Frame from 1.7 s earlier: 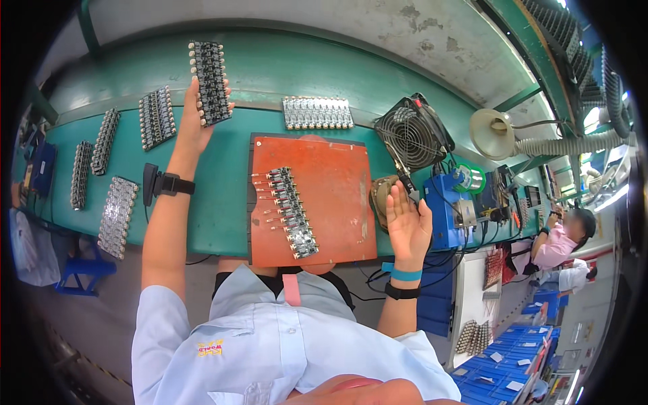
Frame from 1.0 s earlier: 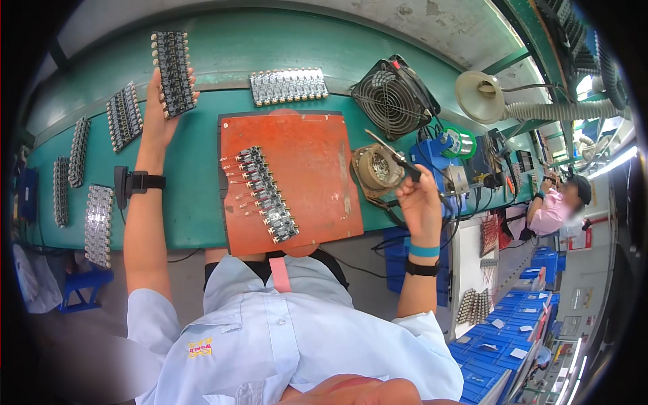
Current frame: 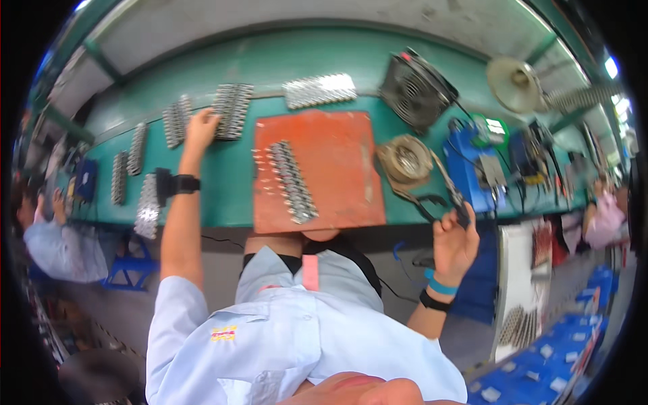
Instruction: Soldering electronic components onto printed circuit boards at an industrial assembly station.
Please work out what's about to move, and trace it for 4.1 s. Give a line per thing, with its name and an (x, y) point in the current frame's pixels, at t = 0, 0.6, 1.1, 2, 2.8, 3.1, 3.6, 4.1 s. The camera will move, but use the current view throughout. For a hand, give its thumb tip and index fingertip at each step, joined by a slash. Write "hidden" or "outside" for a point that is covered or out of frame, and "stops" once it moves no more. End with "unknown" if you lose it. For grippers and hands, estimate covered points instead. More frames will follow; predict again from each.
black circuit board panel: (148, 206) (148, 206) (148, 206) (148, 206) (148, 206) (148, 206) (148, 206) (160, 196)
soldering iron: (455, 197) (483, 210) hidden hidden (421, 142) (425, 142) (412, 147) (392, 165)
black-handled cutters: (420, 201) (428, 212) (314, 195) hidden hidden (73, 226) hidden hidden
left hand: (216, 116)/(210, 110) (410, 212)/(407, 209) (303, 228)/(299, 213) (84, 227)/(85, 230) (79, 219)/(81, 219) (73, 221)/(72, 224) (123, 238)/(115, 229) (169, 202)/(148, 191)
right hand: (476, 227)/(467, 201) (495, 234)/(490, 206) (496, 209)/(489, 195) (443, 126)/(424, 111) (455, 160)/(443, 144) (464, 177)/(455, 147) (447, 182)/(444, 152) (417, 190)/(413, 161)

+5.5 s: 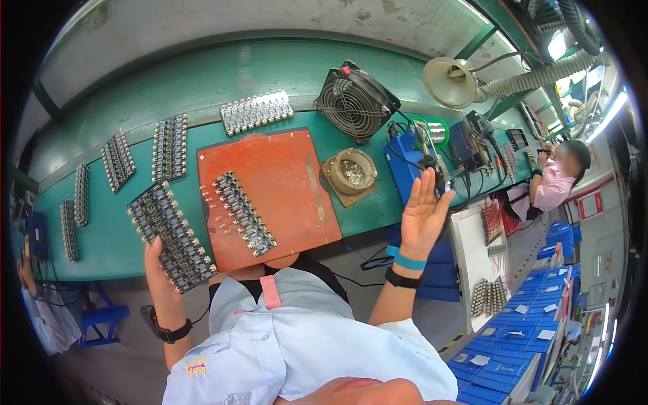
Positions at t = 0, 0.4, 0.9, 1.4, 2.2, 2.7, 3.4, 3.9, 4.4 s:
black circuit board panel: (172, 236) (161, 248) (171, 251) (173, 247) (268, 236) (268, 241) (269, 237) (173, 219) (55, 237)
soldering iron: (431, 164) (420, 152) (410, 146) stops
left hand: (155, 236)/(164, 217) (147, 249)/(157, 231) (158, 253)/(163, 229) (163, 254)/(168, 231) (246, 237)/(260, 233) (247, 238)/(265, 246) (243, 234)/(258, 245) (181, 245)/(175, 224) (57, 238)/(54, 236)
right hand: (452, 195)/(435, 173) (441, 186)/(422, 158) (432, 185)/(413, 158) (428, 176)/(406, 154) (282, 234)/(269, 234) (281, 238)/(264, 234) (279, 227)/(269, 223) (297, 204)/(307, 165) (358, 196)/(354, 177)

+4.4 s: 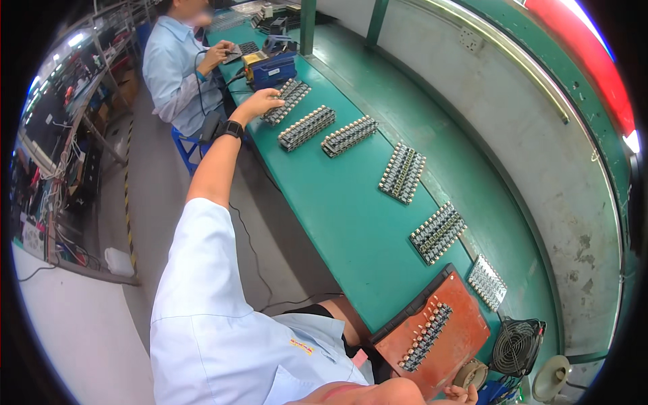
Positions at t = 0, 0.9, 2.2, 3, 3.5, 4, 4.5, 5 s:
black circuit board panel: (402, 172) (405, 164) (439, 367) (447, 363) (430, 355) (277, 87) (289, 97) (284, 96)
left hand: (285, 102)/(283, 95) (417, 195)/(412, 150) (432, 354)/(427, 358) (438, 347)/(449, 350) (433, 343)/(446, 329) (282, 85)/(278, 81) (291, 92)/(286, 88) (294, 105)/(286, 91)
right hand: (461, 397)/(472, 386) (446, 398)/(458, 381) (441, 381)/(438, 360) (445, 363)/(454, 356) (451, 377)/(471, 342) (481, 380)/(482, 369) (478, 368)/(482, 358) (470, 375)/(480, 368)

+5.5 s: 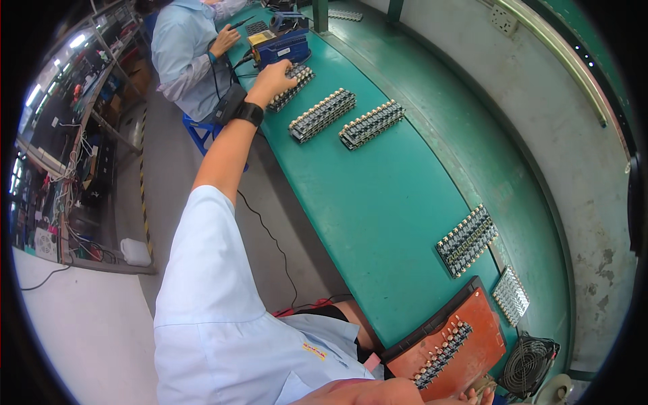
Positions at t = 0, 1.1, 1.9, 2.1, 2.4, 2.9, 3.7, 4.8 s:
black circuit board panel: (467, 241) (462, 233) (458, 393) (450, 395) (451, 393) (458, 396) (464, 396) (465, 389)
left hand: (297, 80)/(291, 65) (470, 228)/(459, 197) (466, 375)/(459, 374) (458, 378)/(452, 378) (459, 373)/(453, 378) (465, 363)/(462, 368) outside/(468, 364) (437, 396)/(474, 357)
right hand: (476, 399)/(489, 392) outside/(476, 397) (466, 395)/(464, 377) (461, 401)/(456, 382) (462, 399)/(453, 381) (471, 397)/(474, 383) (475, 391)/(494, 381) (477, 403)/(501, 384)

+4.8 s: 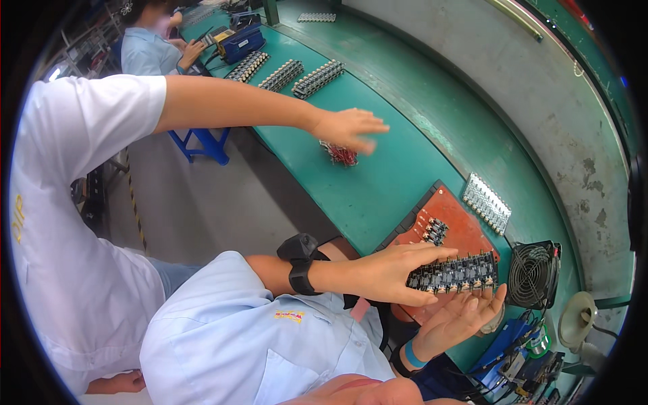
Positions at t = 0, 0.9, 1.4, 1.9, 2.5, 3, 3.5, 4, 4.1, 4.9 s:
black circuit board panel: (453, 274) (350, 88) (345, 93) stops
black circuit board panel: (487, 204) (487, 204) (487, 204) (511, 190) (447, 281) (463, 284) (427, 265) stops
left hand: (428, 298)/(454, 246) (350, 100)/(338, 77) (464, 180)/(481, 150) (496, 201)/(503, 184) (436, 270)/(447, 268) (427, 304)/(451, 251) (399, 222)/(446, 252) (403, 224)/(448, 254) stops
right hand: (479, 301)/(503, 283) (484, 302)/(506, 295) (478, 312)/(504, 304) (477, 321)/(501, 313) (454, 296)/(456, 278) (441, 298)/(454, 285) (420, 310)/(445, 294) (428, 306)/(449, 288) (430, 304)/(449, 286) (435, 302)/(449, 282)

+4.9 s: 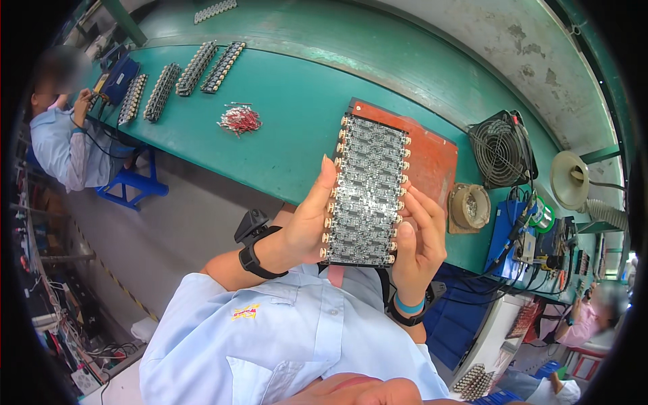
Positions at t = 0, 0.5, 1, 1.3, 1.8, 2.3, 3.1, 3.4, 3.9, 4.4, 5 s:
left hand: (324, 156)/(392, 168) (324, 154)/(389, 165) (325, 153)/(391, 167) (326, 157)/(386, 165) (326, 157)/(385, 165) (327, 158)/(385, 166) (327, 159)/(382, 166) (328, 158)/(383, 166) (326, 159)/(383, 168) (327, 160)/(384, 171) (342, 168)/(381, 166)

